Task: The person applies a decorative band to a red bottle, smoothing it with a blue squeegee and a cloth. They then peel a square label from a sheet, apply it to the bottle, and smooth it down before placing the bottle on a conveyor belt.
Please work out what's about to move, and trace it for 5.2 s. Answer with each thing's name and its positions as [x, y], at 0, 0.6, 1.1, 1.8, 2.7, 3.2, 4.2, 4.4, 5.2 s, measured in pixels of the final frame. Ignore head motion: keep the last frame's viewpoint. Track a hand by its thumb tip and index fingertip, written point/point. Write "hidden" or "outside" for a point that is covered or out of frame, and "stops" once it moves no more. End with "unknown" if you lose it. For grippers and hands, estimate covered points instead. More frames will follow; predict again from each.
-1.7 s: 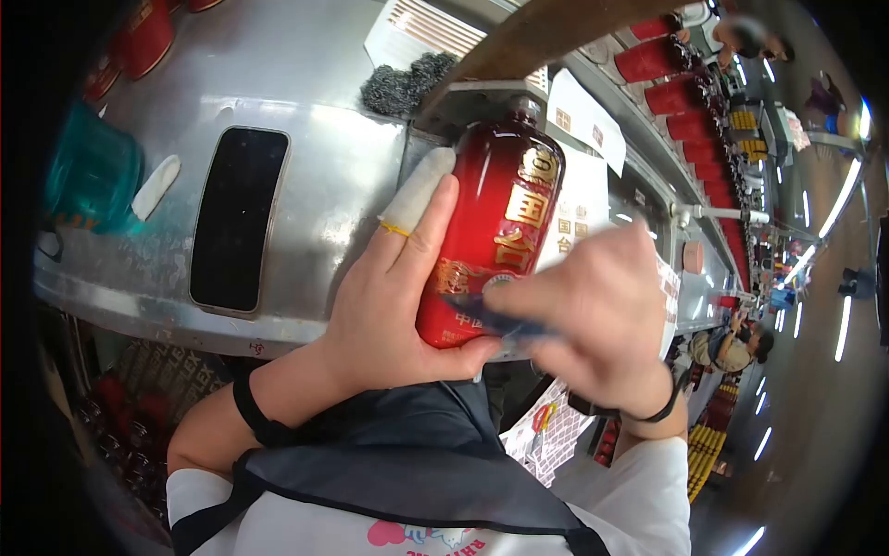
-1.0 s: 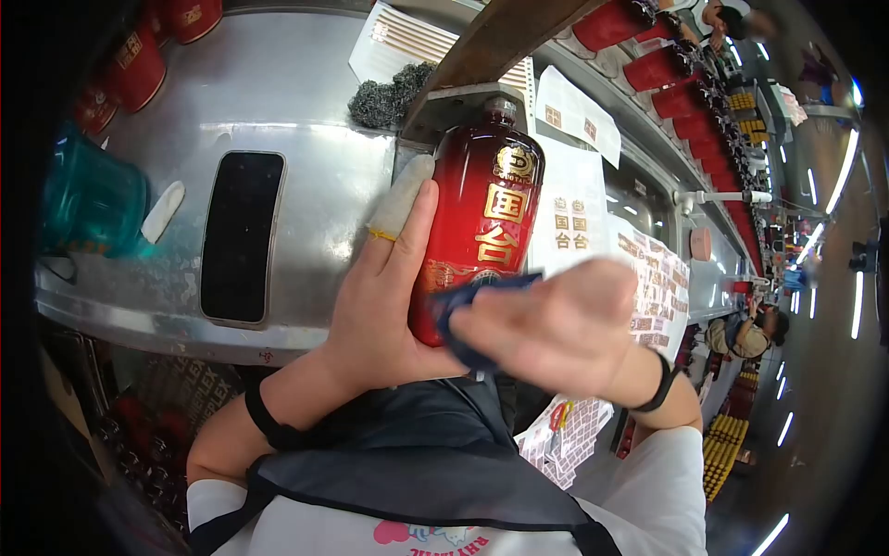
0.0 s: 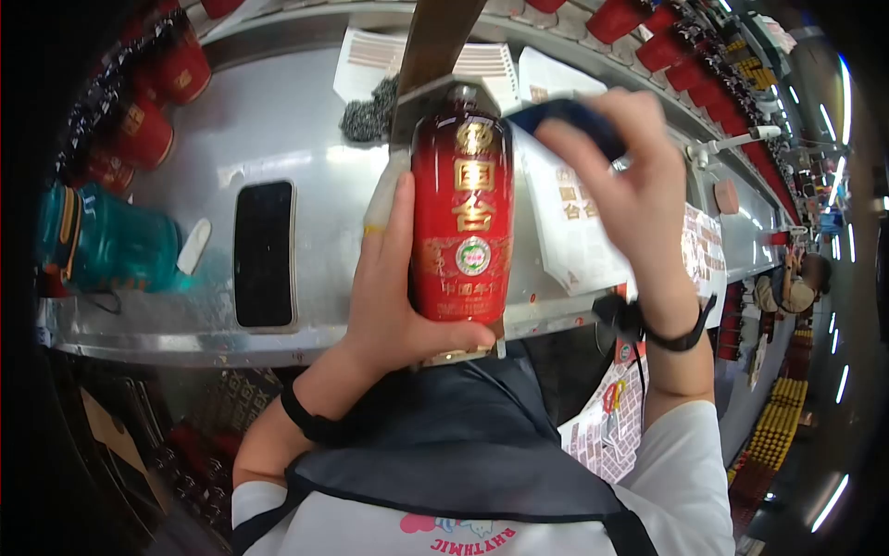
blue squeegee: [569, 122] [548, 80] [532, 93] [524, 94] [562, 209] [593, 385] [546, 369] stops
thin gold decorative band: hidden hidden hidden [479, 77] [603, 270] [530, 348] [467, 317] stops
left hand: [490, 348]/[404, 186] [482, 331]/[439, 176] [485, 324]/[443, 180] [483, 315]/[443, 179] [529, 393]/[556, 300] [495, 382]/[506, 374] [434, 323]/[422, 314] stops
right hand: [543, 148]/[554, 117] [530, 40]/[530, 66] [497, 78]/[514, 70] [492, 78]/[515, 80] [630, 316]/[627, 306] [532, 411]/[530, 324] [495, 321]/[510, 318] [495, 317]/[509, 317] [490, 313]/[505, 316]

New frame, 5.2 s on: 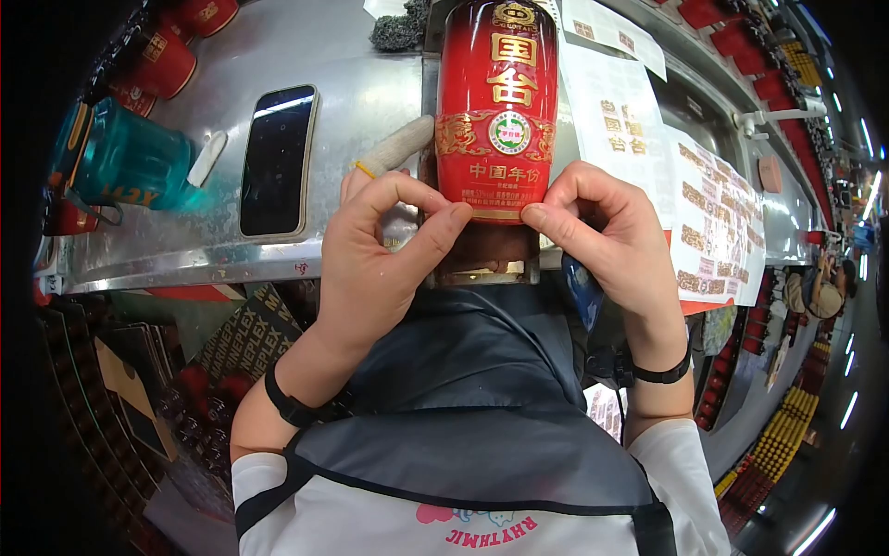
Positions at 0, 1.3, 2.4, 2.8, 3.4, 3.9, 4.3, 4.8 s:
red bottle with gold lettering: [497, 108] [508, 109] [529, 110] [517, 109] [507, 108] [503, 113] [505, 112] [498, 112]
blue squeegee: [583, 292] [573, 284] [578, 277] [577, 271] [581, 268] stops
thin gold decorative band: [496, 214] [494, 212] [505, 213] [513, 222] [522, 220] [520, 222] [519, 224] [508, 223]
left hand: [461, 216]/[446, 215] [440, 214]/[429, 205] [488, 303]/[506, 264] [477, 289]/[488, 247] [465, 279]/[485, 255] [474, 289]/[508, 264] [463, 282]/[485, 247] [450, 274]/[466, 231]

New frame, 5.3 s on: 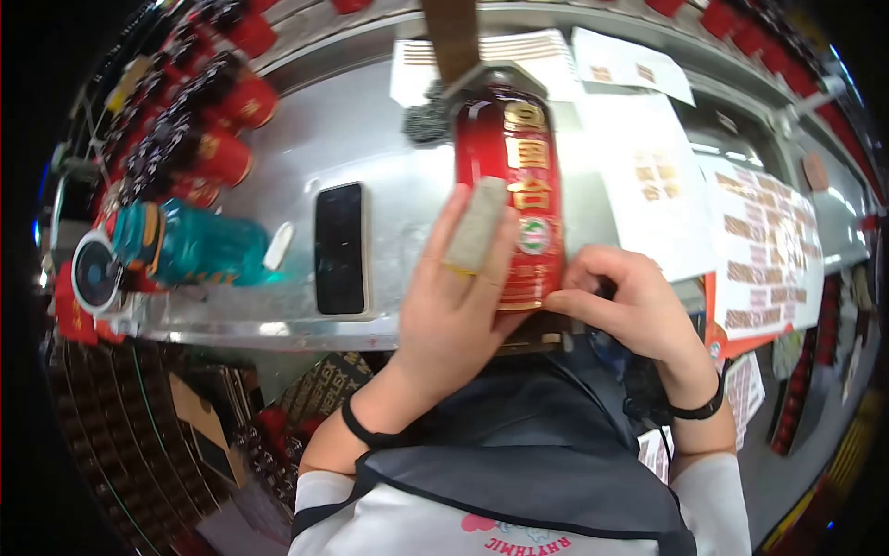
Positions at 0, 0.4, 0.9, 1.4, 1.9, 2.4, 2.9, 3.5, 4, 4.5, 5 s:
blue squeegee: [606, 342] [624, 360] [621, 352] [617, 351] [611, 348] [613, 348] [617, 351] [628, 362] [641, 358] [615, 347] [608, 349]
thin gold decorative band: [522, 304] [520, 306] [519, 306] [518, 304] [533, 301] [540, 300] [521, 304] [527, 304] [541, 304] [521, 304] [532, 302]
left hand: [524, 296]/[519, 212] [522, 300]/[481, 201] [509, 296]/[465, 207] [505, 294]/[450, 206] [505, 338]/[523, 327] [517, 345]/[538, 330] [510, 298]/[483, 232] [493, 293]/[467, 232] [518, 296]/[497, 230] [513, 297]/[481, 230] [498, 338]/[521, 327]
right hand: [553, 301]/[572, 302] [564, 314]/[575, 303] [563, 304]/[575, 298] [561, 300]/[576, 294] [557, 296]/[573, 298] [554, 296]/[567, 298] [563, 301]/[577, 303] [568, 313]/[579, 311] [587, 312]/[594, 307] [558, 295]/[572, 295] [553, 294]/[568, 298]

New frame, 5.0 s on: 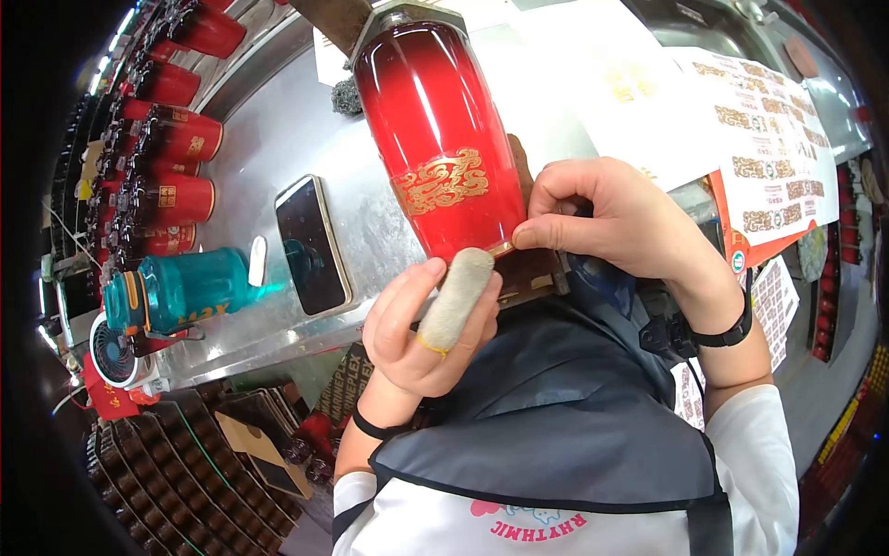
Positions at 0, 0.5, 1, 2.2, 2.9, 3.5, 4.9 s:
blue squeegee: [603, 285] [625, 281] [623, 278] [620, 280] [633, 294] [612, 278] [616, 287]
left hand: [476, 297]/[492, 280] [484, 240]/[424, 167] [483, 251]/[392, 182] [489, 242]/[441, 177] [464, 251]/[393, 190] [457, 271]/[412, 223] [483, 248]/[422, 182]
right hand: [518, 233]/[542, 234] [539, 242]/[559, 237] [537, 232]/[557, 228] [539, 238]/[551, 233] [544, 247]/[556, 243] [527, 230]/[544, 227] [533, 239]/[541, 233]

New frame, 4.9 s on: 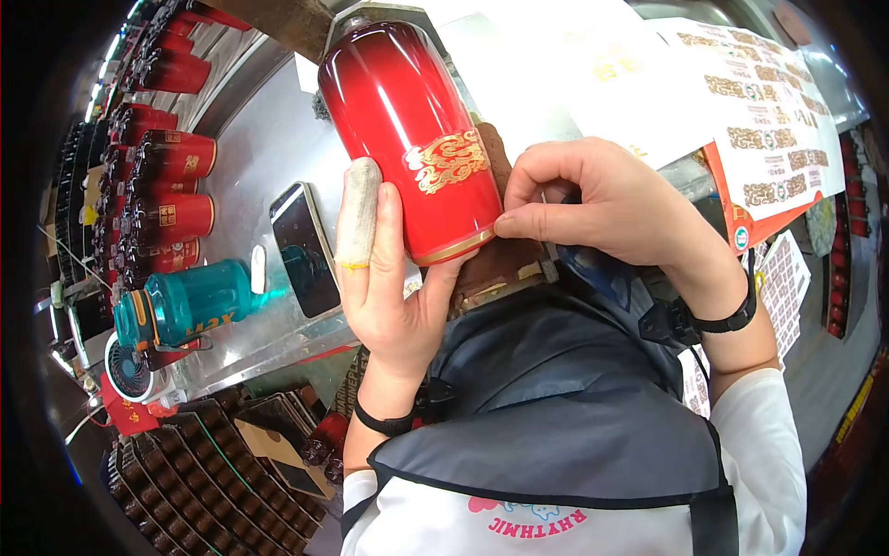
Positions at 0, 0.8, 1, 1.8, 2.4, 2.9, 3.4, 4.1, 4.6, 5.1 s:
blue squeegee: [600, 272] [596, 268] [594, 268] [592, 265] [594, 263] [630, 208] [503, 117] [533, 86] [537, 95] [526, 98]
thin gold decorative band: [458, 247] [473, 241] [479, 236] [462, 245] [477, 239] [487, 233] [478, 236] stops
left hand: [463, 240]/[389, 181] [459, 237]/[353, 169] [462, 232]/[351, 165] [442, 310]/[430, 274] [464, 293]/[463, 268] [477, 305]/[468, 270] [437, 288]/[448, 274] [435, 298]/[448, 280] stops
right hand: [506, 229]/[518, 221] [498, 216]/[517, 205] [497, 215]/[517, 203] [498, 217]/[516, 202] [497, 217]/[520, 202] [531, 148]/[536, 147] [366, 112]/[408, 85] [394, 71]/[425, 93] [404, 79]/[428, 100] [397, 72]/[432, 109]

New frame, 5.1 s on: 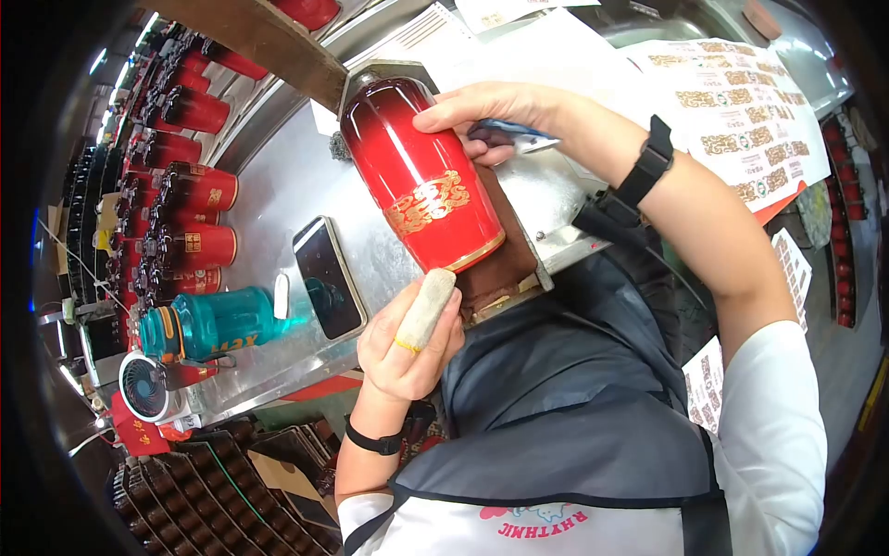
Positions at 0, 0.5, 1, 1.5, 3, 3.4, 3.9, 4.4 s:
red bottle with gold lettering: [422, 174] [420, 173] [423, 175] [421, 175] [412, 186] stops
blue squeegee: [514, 135] [509, 132] [512, 141] [552, 200] [561, 262] [558, 270] [552, 268] [549, 269]
thin gold decorative band: [478, 253] [478, 254] [478, 252] [473, 257] [453, 263] [466, 258] [467, 255] [457, 262]
left hand: [445, 309]/[454, 292] [442, 304]/[456, 291] [444, 308]/[457, 290] [435, 280]/[374, 229] [455, 267]/[369, 203] [437, 276]/[385, 223] [432, 273]/[385, 224] [440, 324]/[430, 291]
right hand: [411, 119]/[440, 148] [405, 120]/[421, 141] [405, 133]/[418, 152] [439, 191]/[435, 113] [478, 252]/[454, 131] [483, 262]/[452, 133] stops

